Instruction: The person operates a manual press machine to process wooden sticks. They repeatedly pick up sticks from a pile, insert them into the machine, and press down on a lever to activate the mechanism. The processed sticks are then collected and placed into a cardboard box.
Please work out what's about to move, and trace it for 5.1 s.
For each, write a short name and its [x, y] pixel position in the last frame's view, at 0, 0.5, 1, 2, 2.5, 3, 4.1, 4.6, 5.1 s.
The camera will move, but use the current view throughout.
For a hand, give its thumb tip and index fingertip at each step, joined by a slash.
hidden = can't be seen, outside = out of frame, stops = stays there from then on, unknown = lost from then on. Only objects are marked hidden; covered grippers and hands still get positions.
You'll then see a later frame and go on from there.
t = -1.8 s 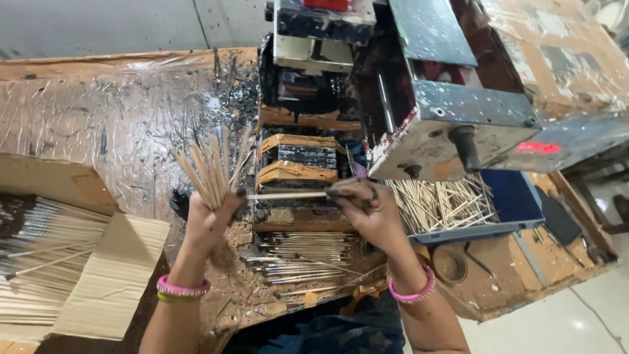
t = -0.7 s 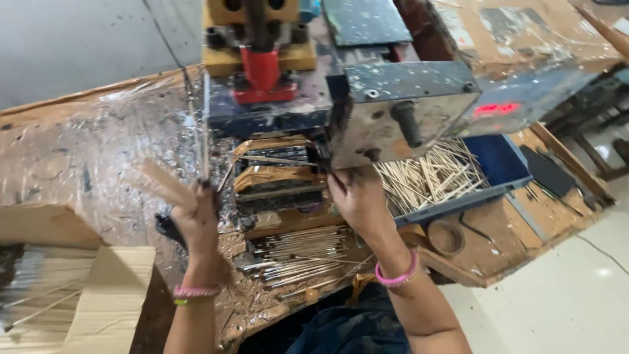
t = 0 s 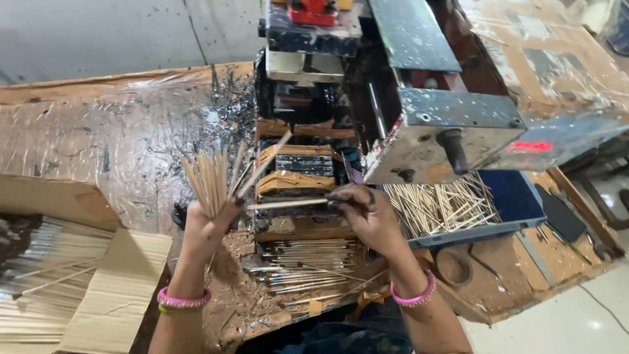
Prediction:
bundle of wooden sticks: [213, 183] [208, 128] [197, 149] [216, 129] hidden hidden [215, 120] [206, 148] [290, 239]
wooden stick: [290, 204] [290, 151] [284, 153] hidden hidden hidden hidden hidden hidden
wooden stick: hidden hidden hidden hidden hidden hidden [276, 147] [292, 149] hidden
left hand: [235, 203]/[237, 216] [245, 145]/[244, 158] [230, 160]/[239, 174] [243, 156]/[244, 174] unknown
right hand: [341, 205]/[337, 197] [345, 177]/[331, 152] [343, 173]/[343, 163] [338, 173]/[322, 159] [332, 185]/[328, 164] [426, 214]/[434, 196] [350, 173]/[334, 148] [349, 162]/[350, 159] [372, 229]/[370, 216]

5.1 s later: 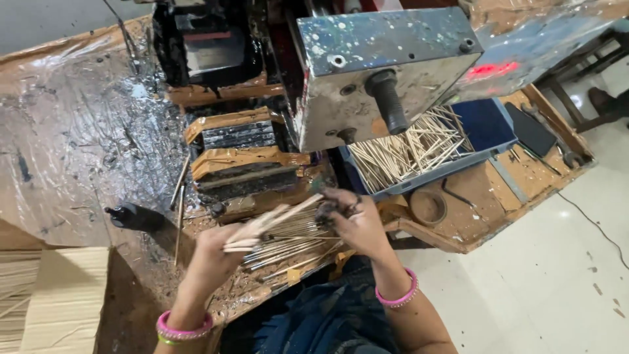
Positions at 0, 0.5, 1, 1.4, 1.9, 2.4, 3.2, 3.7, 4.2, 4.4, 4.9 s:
bundle of wooden sticks: [251, 233] [94, 118] [113, 108] [171, 193] [242, 249] [108, 102] [111, 165] [245, 216] [128, 104] [129, 102] [173, 168]
wooden stick: [293, 210] [214, 135] hidden hidden hidden hidden hidden hidden hidden hidden hidden
wooden stick: hidden hidden hidden hidden [281, 216] [220, 124] [234, 146] hidden hidden hidden hidden
wooden stick: hidden hidden hidden hidden hidden hidden hidden [282, 207] [231, 127] [228, 127] [222, 128]
left hand: [243, 236]/[244, 241] [156, 142]/[158, 157] [169, 130]/[176, 149] [188, 196]/[194, 192] [238, 233]/[238, 225] [165, 126]/[170, 142] [148, 167]/[168, 167] [238, 232]/[238, 227] [176, 129]/[173, 143] [179, 126]/[177, 143] [189, 178]/[197, 191]
right hand: [338, 207]/[333, 193] [291, 148]/[263, 124] [296, 147]/[280, 128] [297, 162]/[292, 152] [313, 209]/[309, 190] [289, 137]/[256, 117] [313, 152]/[305, 142] [322, 195]/[313, 182] [299, 134]/[268, 115] [296, 144]/[274, 119] [292, 142]/[299, 139]

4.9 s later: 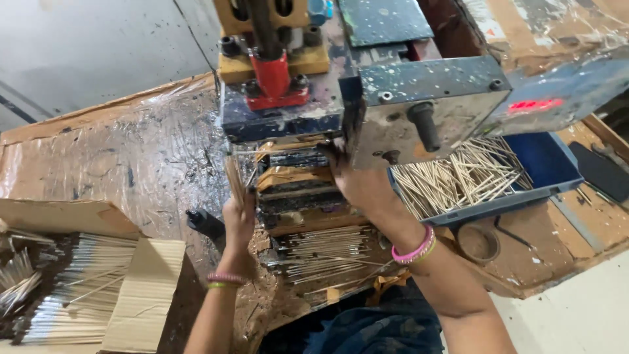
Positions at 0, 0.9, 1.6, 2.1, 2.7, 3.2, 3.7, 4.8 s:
bundle of wooden sticks: [237, 183] [195, 157] [215, 127] [195, 224] [192, 145] [209, 132] [198, 201] [219, 128]
wooden stick: hidden hidden hidden hidden [278, 160] [285, 146] [317, 167] hidden
left hand: [248, 192]/[253, 204] [227, 168]/[236, 185] [241, 146]/[247, 159] [234, 227]/[236, 234] [233, 163]/[238, 174] [245, 147]/[242, 158] [225, 205]/[231, 193] [249, 153]/[249, 161]
right hand: [337, 164]/[344, 162] [330, 172]/[315, 159] [351, 159]/[342, 145] [423, 207]/[427, 193] [334, 172]/[312, 158] [340, 166]/[320, 144] [368, 187]/[363, 176] [348, 168]/[333, 151]

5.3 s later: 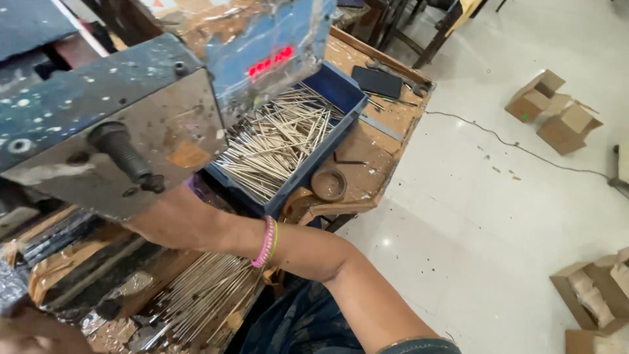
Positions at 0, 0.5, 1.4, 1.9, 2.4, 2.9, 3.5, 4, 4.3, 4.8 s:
bundle of wooden sticks: hidden hidden outside [31, 301] [106, 313] outside outside outside [157, 324] outside
wooden stick: hidden hidden hidden hidden [154, 291] [44, 245] hidden hidden hidden hidden
wooden stick: hidden hidden hidden hidden hidden hidden hidden hidden [172, 297] [45, 243]
right hand: [138, 211]/[102, 198] [209, 253]/[199, 239] [151, 220]/[117, 208] [171, 214]/[151, 197] [177, 258]/[168, 252] [130, 211]/[86, 213] [163, 218]/[136, 202] [268, 193]/[264, 188] [182, 288]/[168, 284] [139, 210]/[85, 213]

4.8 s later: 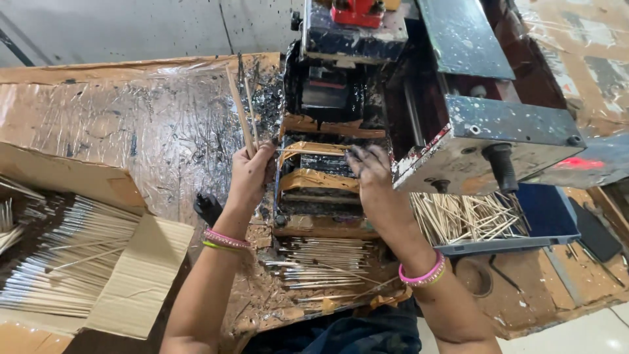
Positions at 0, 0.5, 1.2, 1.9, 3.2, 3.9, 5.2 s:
bundle of wooden sticks: [244, 113] [243, 118] [303, 232] [244, 111] [298, 223] [247, 108] [240, 152]
wooden stick: hidden hidden [332, 234] [312, 152] hidden hidden hidden
wooden stick: hidden hidden hidden hidden [333, 228] [316, 147] hidden
left hand: [270, 143]/[269, 153] [269, 144]/[266, 156] [306, 246]/[309, 255] [269, 141]/[263, 155] [290, 243]/[284, 251] [271, 140]/[267, 156] [256, 186]/[260, 202]
right hand: [370, 174]/[348, 152] [376, 179]/[366, 154] [381, 248]/[378, 230] [365, 178]/[358, 164] [365, 226]/[358, 218] [368, 178]/[356, 150] [360, 207]/[354, 195]

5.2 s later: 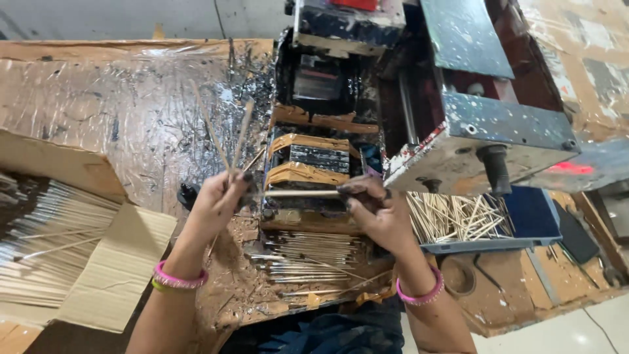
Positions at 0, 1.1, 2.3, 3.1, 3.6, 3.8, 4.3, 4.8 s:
bundle of wooden sticks: [228, 143] [168, 138] [259, 176] [247, 96] [240, 92] [237, 91] [229, 87] [244, 182]
wooden stick: [303, 194] [357, 174] hidden hidden hidden hidden hidden hidden
wooden stick: hidden hidden [319, 207] [316, 144] [303, 150] [320, 146] [282, 132] hidden
left hand: [244, 178]/[247, 195] [204, 157]/[208, 151] [260, 206]/[261, 221] [261, 133]/[265, 149] [267, 145]/[268, 146] [255, 141]/[256, 157] [245, 121]/[249, 141] [230, 217]/[239, 213]
right hand: [351, 204]/[345, 191] [397, 208]/[400, 195] [366, 208]/[361, 202] [370, 170]/[356, 146] [367, 191]/[367, 182] [366, 187]/[365, 162] [341, 153]/[340, 141] [413, 223]/[417, 210]

